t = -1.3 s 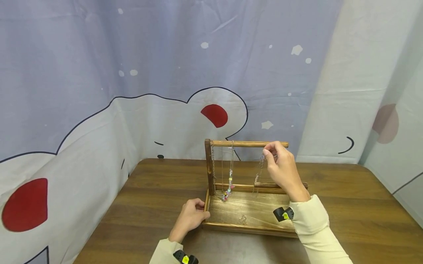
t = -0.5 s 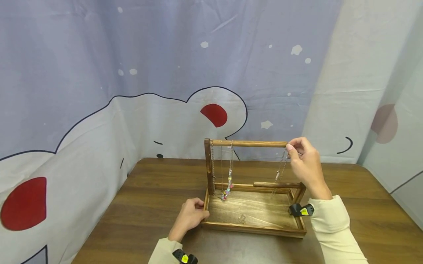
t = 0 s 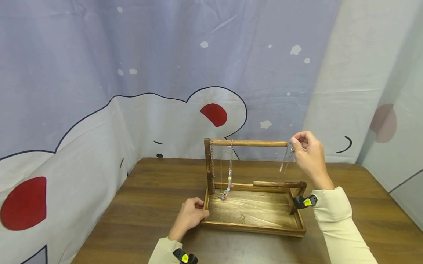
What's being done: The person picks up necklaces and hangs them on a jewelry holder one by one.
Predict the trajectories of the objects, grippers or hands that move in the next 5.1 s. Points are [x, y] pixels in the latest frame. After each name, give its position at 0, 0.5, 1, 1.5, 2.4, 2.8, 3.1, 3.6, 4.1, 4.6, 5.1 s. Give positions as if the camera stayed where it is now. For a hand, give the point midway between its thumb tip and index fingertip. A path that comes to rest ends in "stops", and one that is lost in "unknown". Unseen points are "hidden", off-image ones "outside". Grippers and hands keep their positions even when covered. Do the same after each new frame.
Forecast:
silver chain necklace with oblong pendant: [286, 161] [285, 157] [275, 158] [266, 160] [247, 162] [246, 161] [241, 161] stops
right hand: [289, 139] [285, 134] [280, 135] [268, 137] [248, 140] [242, 141] [241, 142] [242, 146] [243, 165] [240, 200] [243, 211]

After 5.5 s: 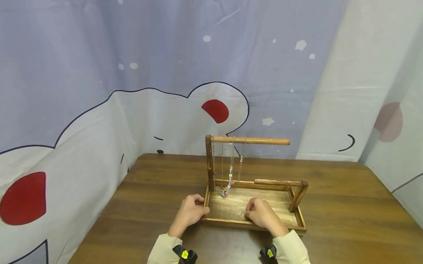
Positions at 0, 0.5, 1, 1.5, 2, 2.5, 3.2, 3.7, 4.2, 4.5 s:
thin gold necklace with small round pendant: [243, 215] [243, 215] [243, 215] [242, 216] [247, 216] [248, 216] [247, 211] [246, 209] stops
right hand: [244, 212] [249, 211] [250, 212] [240, 212] [253, 213] [255, 213] [249, 202] [246, 200] [245, 198] [242, 198]

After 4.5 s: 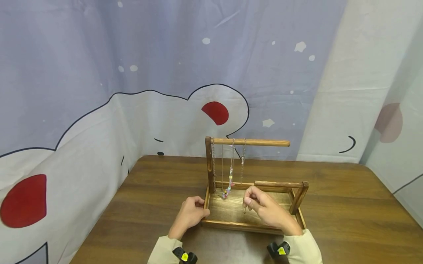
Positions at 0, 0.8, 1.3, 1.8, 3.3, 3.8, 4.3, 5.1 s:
thin gold necklace with small round pendant: [245, 208] [239, 207] [240, 199] [245, 187] [280, 163] [289, 158] [290, 156] [277, 153]
right hand: [242, 200] [236, 194] [240, 182] [246, 166] [279, 145] [291, 138] [291, 135] [278, 131]

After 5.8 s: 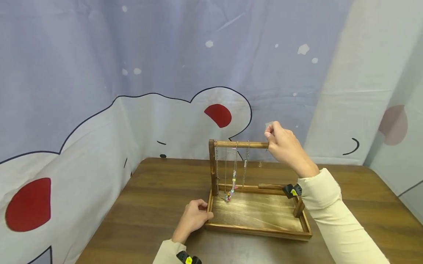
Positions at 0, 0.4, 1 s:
thin gold necklace with small round pendant: [264, 154] [258, 154] [259, 168]

